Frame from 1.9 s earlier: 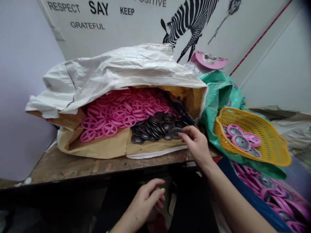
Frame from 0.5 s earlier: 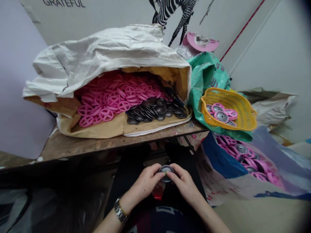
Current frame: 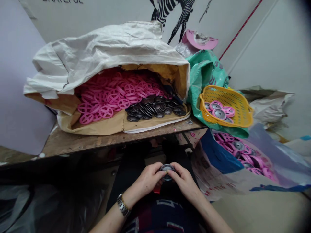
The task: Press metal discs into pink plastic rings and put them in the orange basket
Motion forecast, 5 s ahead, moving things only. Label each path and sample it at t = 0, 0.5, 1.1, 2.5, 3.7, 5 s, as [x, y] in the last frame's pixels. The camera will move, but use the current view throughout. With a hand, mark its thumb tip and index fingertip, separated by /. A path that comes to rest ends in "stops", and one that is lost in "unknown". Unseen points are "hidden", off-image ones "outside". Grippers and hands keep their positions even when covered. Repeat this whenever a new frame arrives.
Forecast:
grey metal disc: [167, 172] [165, 173] [166, 175] hidden [164, 154] [161, 152]
pink plastic ring: hidden hidden hidden [124, 112] [157, 152] [161, 152]
left hand: [168, 172]/[164, 176] [165, 174]/[163, 178] [129, 120]/[130, 116] [125, 118]/[124, 104] [159, 155]/[159, 155] [160, 153]/[162, 149]

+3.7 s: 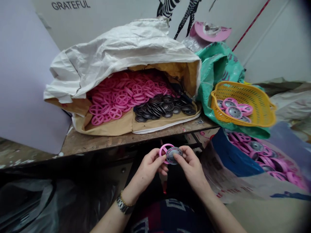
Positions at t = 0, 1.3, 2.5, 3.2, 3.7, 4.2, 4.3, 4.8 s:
grey metal disc: [174, 155] [170, 153] [234, 99] hidden hidden hidden hidden hidden
pink plastic ring: [167, 153] [170, 152] [235, 98] hidden hidden hidden hidden hidden
left hand: [169, 156]/[169, 156] [170, 153]/[171, 149] [168, 135]/[171, 128] [161, 108]/[164, 108] [162, 112]/[163, 110] [149, 95]/[151, 95] [147, 94]/[150, 94] [144, 95]/[147, 96]
right hand: [174, 153]/[175, 153] [170, 150]/[171, 152] [235, 99]/[234, 96] [198, 126]/[192, 124] [180, 118]/[175, 113] [165, 110]/[161, 108] [166, 108]/[163, 108] [181, 112]/[178, 115]

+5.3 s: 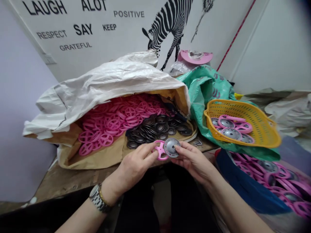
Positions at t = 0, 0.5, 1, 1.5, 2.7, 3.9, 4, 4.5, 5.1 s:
grey metal disc: [172, 148] [173, 154] [169, 168] [172, 175] [217, 118] stops
pink plastic ring: [161, 150] [167, 159] [169, 166] [172, 172] [217, 119] stops
pink plastic ring: hidden hidden hidden hidden hidden [128, 119] [131, 125] [149, 163] [147, 175]
left hand: [152, 158]/[160, 152] [167, 167]/[168, 159] [167, 168]/[171, 164] [170, 168]/[172, 175] [173, 179]/[178, 171] [126, 121]/[127, 123] [128, 126]/[129, 128] [147, 162]/[150, 161] [146, 172]/[147, 175]
right hand: [175, 146]/[174, 147] [175, 154]/[175, 150] [171, 165]/[169, 162] [173, 169]/[173, 172] [226, 109]/[230, 104] [182, 174]/[176, 170] [179, 168]/[173, 163] [153, 157]/[150, 156] [153, 129]/[154, 130]

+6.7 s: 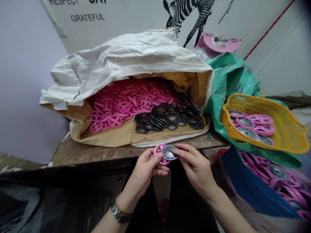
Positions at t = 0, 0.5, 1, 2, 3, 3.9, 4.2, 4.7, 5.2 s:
pink plastic ring: [162, 154] [160, 154] [166, 159] [172, 168] [176, 172] hidden hidden hidden hidden
grey metal disc: [170, 152] [169, 156] [181, 157] [172, 169] [176, 172] hidden hidden hidden hidden
grey metal disc: hidden hidden hidden hidden hidden hidden hidden [172, 116] [183, 123]
left hand: [164, 153]/[163, 153] [165, 154]/[163, 152] [160, 164]/[167, 162] [172, 170]/[173, 166] [175, 177]/[176, 166] [175, 177]/[180, 170] [174, 169]/[179, 163] [170, 168]/[175, 162] [140, 110]/[145, 107]
right hand: [181, 155]/[171, 151] [175, 163]/[168, 153] [184, 157]/[183, 156] [176, 168]/[173, 161] [175, 171]/[175, 170] [246, 102]/[251, 93] [186, 120]/[182, 117] [171, 117]/[174, 112] [184, 124]/[185, 127]

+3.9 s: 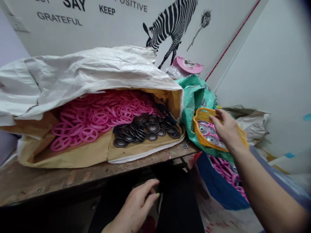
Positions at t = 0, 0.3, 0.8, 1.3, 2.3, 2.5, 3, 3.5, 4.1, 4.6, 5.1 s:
grey metal disc: hidden hidden [152, 128] [162, 136] [158, 158] [159, 159] [153, 172] [154, 179] [154, 179] [169, 177] [202, 121]
pink plastic ring: hidden hidden hidden hidden [149, 158] [152, 163] [152, 172] [154, 175] [154, 178] [168, 177] [203, 122]
left hand: [156, 193]/[161, 185] [155, 185]/[160, 177] [150, 185]/[156, 176] [120, 123]/[125, 119] [140, 167]/[151, 159] [147, 175]/[147, 154] [153, 172]/[154, 171] [154, 175]/[156, 177] [155, 184]/[156, 173] [162, 190]/[161, 170] [151, 180]/[155, 167]
right hand: [209, 116]/[211, 109] [164, 132]/[162, 129] [152, 128]/[155, 124] [163, 136]/[164, 138] [162, 154]/[159, 156] [162, 155]/[161, 158] [156, 168]/[157, 162] [156, 176]/[156, 176] [154, 176]/[154, 175] [169, 174]/[168, 174] unknown

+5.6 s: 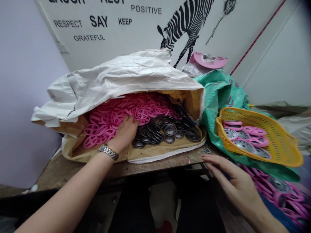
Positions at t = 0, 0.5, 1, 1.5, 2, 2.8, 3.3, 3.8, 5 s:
pink plastic ring: hidden hidden [166, 169] [152, 175] [152, 178] [157, 169] [161, 172] [164, 176] [166, 180]
grey metal disc: hidden hidden hidden hidden hidden [180, 141] [167, 170] [165, 179] [166, 181]
left hand: [135, 126]/[138, 125] [135, 122]/[136, 122] [163, 180]/[168, 174] [154, 171]/[156, 169] [153, 174]/[154, 173] [159, 169]/[159, 165] [164, 173]/[163, 168] [165, 179]/[167, 174] [168, 189]/[168, 173]
right hand: [210, 166]/[203, 160] [188, 180]/[182, 176] [172, 160]/[167, 157] [161, 163]/[156, 161] [162, 134]/[158, 132] [184, 140]/[186, 141] [172, 166]/[174, 170] [169, 175]/[166, 169] [169, 184]/[167, 179]

